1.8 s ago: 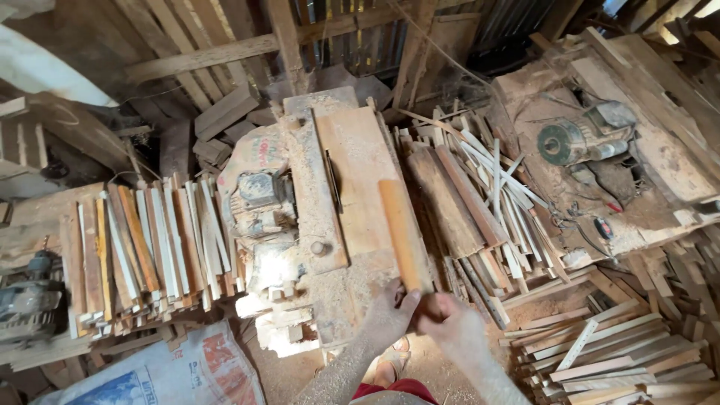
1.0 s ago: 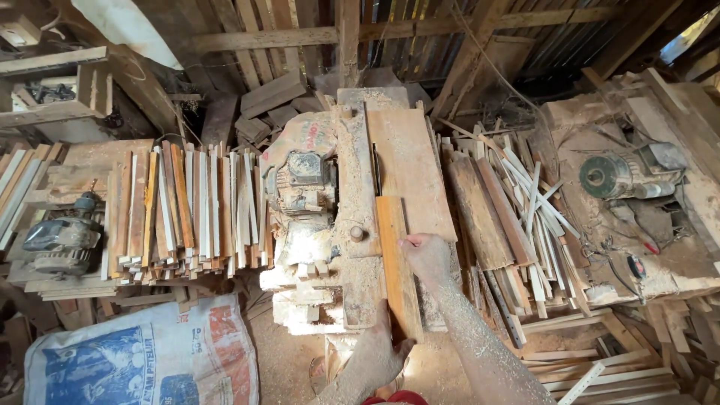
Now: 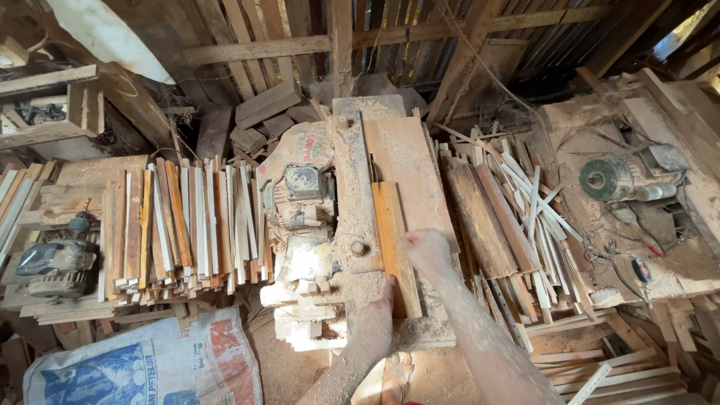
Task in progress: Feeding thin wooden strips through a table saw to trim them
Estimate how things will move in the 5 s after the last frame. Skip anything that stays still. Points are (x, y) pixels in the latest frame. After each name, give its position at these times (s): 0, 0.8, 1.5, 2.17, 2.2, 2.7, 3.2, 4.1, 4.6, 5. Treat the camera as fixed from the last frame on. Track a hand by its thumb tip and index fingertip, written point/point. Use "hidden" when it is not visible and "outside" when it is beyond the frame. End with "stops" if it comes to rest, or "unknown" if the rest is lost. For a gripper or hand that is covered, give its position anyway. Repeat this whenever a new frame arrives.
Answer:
wooden board: (395, 247) (388, 214) (394, 248) (423, 247) (421, 256) (399, 280) (397, 267) (386, 209) (408, 291) (470, 256)
orange-brown wooden strip: hidden hidden hidden hidden hidden hidden hidden hidden (395, 285) (436, 232)
left hand: (384, 326)/(389, 276) (397, 281)/(385, 242) (405, 314)/(403, 310) (409, 317)/(410, 312) (411, 323)/(420, 329) (414, 366)/(390, 311) (401, 350)/(389, 297) (397, 279)/(382, 237) (412, 348)/(400, 340) (449, 283)/(442, 282)
right hand: (398, 240)/(406, 259) (393, 220)/(398, 215) (404, 263)/(401, 263) (427, 234)/(427, 218) (425, 237)/(429, 220) (399, 260)/(408, 255) (397, 247)/(406, 242) (387, 217)/(400, 212) (408, 285)/(420, 274) (469, 247)/(481, 235)

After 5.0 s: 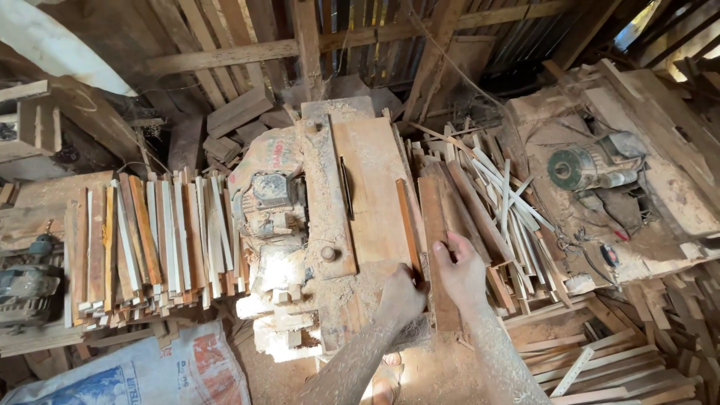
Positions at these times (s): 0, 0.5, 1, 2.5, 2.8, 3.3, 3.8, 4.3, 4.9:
wooden board: (439, 253) (378, 290) (366, 280) (354, 215) (352, 210) (371, 308) (375, 289) (366, 284) (364, 259)
left hand: (421, 282)/(414, 281) (383, 333)/(386, 330) (390, 369)/(359, 317) (367, 282)/(351, 245) (364, 266)/(348, 238) (369, 328)/(362, 369) (379, 352)/(358, 321) (386, 372)/(366, 315) (373, 337)/(365, 289)
right hand: (436, 244)/(449, 232) (382, 274)/(384, 291) (364, 260)/(371, 255) (358, 228)/(365, 225) (355, 222)/(361, 219) (388, 301)/(367, 291) (372, 271)/(371, 268) (362, 267)/(361, 261) (361, 242)/(359, 240)

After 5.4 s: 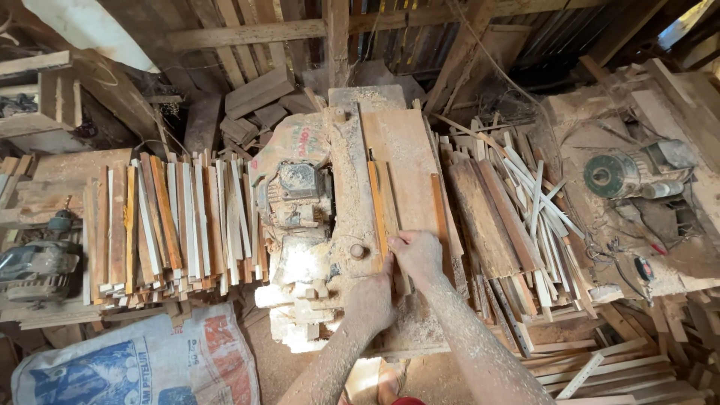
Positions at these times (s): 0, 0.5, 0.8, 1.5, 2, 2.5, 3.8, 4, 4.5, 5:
wooden board: (388, 227) (390, 238) (413, 283) (423, 275) (394, 287) (391, 269) (380, 208) (389, 259) (418, 238) (394, 289)
yellow wooden strip: hidden hidden (395, 279) (431, 230) stops
left hand: (398, 296)/(389, 253) (394, 313)/(397, 285) (415, 350)/(409, 354) (434, 328)/(436, 316) (412, 358)/(385, 316) (403, 363)/(394, 303) (392, 267)/(385, 249) (399, 322)/(401, 326) (404, 282)/(384, 249) (415, 360)/(389, 314)
right hand: (389, 239)/(397, 233) (394, 252)/(402, 272) (418, 301)/(420, 300) (431, 281)/(427, 291) (379, 269)/(394, 291) (378, 252)/(398, 268) (388, 223)/(386, 230) (399, 293)/(407, 312) (415, 243)/(414, 244) (390, 270)/(406, 293)

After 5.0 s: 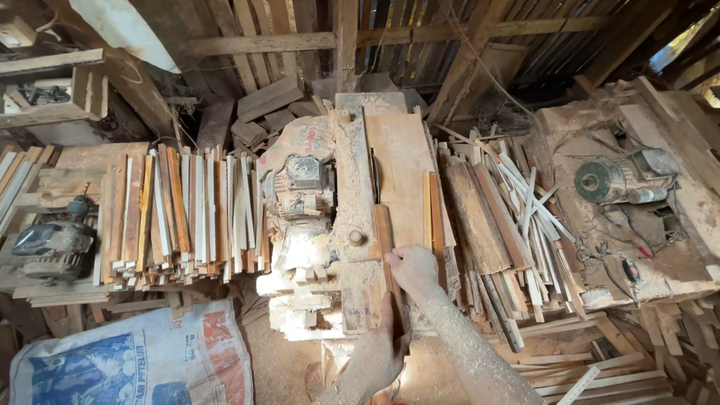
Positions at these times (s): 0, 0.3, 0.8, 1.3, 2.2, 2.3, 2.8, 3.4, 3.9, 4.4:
wooden board: (389, 270) (386, 263) (383, 238) (381, 208) (409, 244) (409, 244) (419, 250) (277, 229) (228, 213) (239, 206)
orange-brown wooden strip: (436, 225) (436, 225) (436, 225) (436, 225) (442, 232) (438, 233) (440, 244) (292, 220) (236, 203) (251, 200)
yellow wooden strip: (428, 226) (428, 226) (428, 226) (428, 226) (427, 237) (425, 236) (425, 246) (287, 222) (237, 207) (251, 204)
left hand: (407, 337)/(384, 294) (410, 352)/(390, 293) (386, 310)/(389, 266) (395, 268)/(383, 241) (417, 294)/(409, 290) (416, 294)/(410, 292) (438, 306)/(430, 296) (292, 290)/(286, 274) (229, 256)/(223, 244) (236, 279)/(235, 267)
right hand: (386, 253)/(401, 273) (384, 242)/(396, 262) (384, 230)/(391, 251) (381, 217)/(383, 222) (441, 279)/(452, 292) (426, 276)/(439, 275) (435, 293)/(430, 297) (288, 275)/(285, 277) (226, 248)/(233, 248) (240, 243)/(242, 236)

